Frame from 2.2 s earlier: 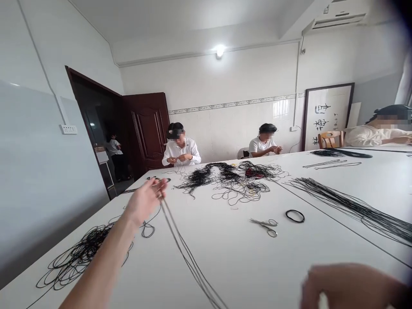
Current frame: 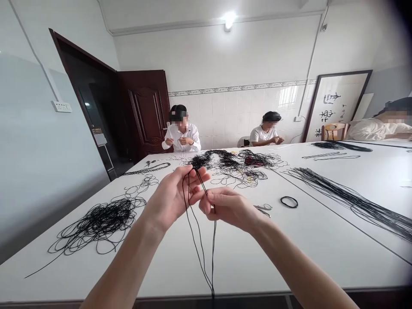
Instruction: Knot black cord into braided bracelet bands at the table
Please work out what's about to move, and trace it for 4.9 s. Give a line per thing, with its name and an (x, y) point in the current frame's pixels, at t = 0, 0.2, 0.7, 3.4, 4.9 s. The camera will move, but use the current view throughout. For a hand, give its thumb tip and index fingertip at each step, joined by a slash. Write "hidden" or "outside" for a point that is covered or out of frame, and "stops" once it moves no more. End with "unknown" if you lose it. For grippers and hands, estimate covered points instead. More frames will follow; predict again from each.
knotted black cord strands: (203, 223) (203, 236) (220, 243) (159, 210) (176, 209)
right hand: (206, 195)/(209, 214) (203, 203)/(210, 225) (207, 206)/(209, 229) (249, 244)/(249, 257) (273, 256)/(277, 270)

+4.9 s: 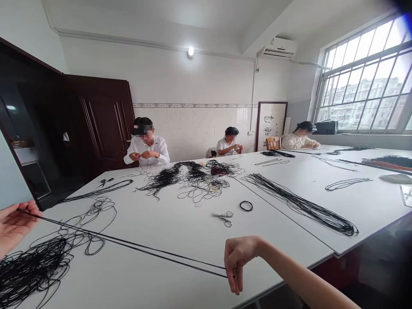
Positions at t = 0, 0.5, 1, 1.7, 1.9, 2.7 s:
knotted black cord strands: (126, 243) (172, 285) (190, 269) (186, 267) (186, 270) (198, 270)
right hand: (231, 272)/(236, 286) (209, 231)/(211, 237) (194, 234)/(196, 248) (194, 225)/(196, 242) (187, 234)/(191, 251) (195, 229)/(206, 246)

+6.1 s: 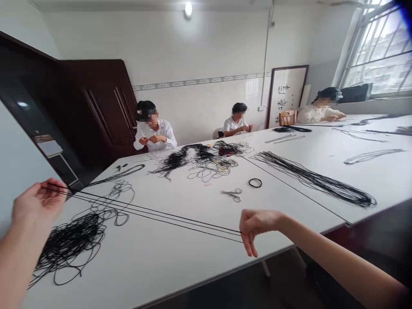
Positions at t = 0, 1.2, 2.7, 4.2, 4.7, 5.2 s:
knotted black cord strands: (151, 215) (178, 242) (161, 182) (134, 196) (138, 196) (168, 209)
left hand: (39, 173)/(48, 172) (163, 164)/(172, 172) (70, 135)/(61, 128) unknown
right hand: (243, 232)/(249, 249) (169, 177)/(177, 189) (192, 198)/(196, 209) (198, 196)/(200, 202) (203, 199)/(205, 204) (233, 211)/(234, 215)

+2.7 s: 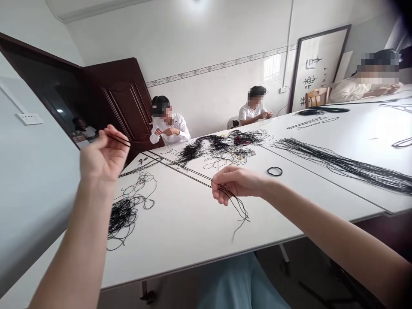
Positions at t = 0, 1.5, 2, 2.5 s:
knotted black cord strands: (183, 171) (160, 185) (163, 185) (189, 196)
right hand: (213, 184)/(216, 194) (216, 184)/(218, 190) (221, 187)/(223, 193) (251, 198)/(253, 203)

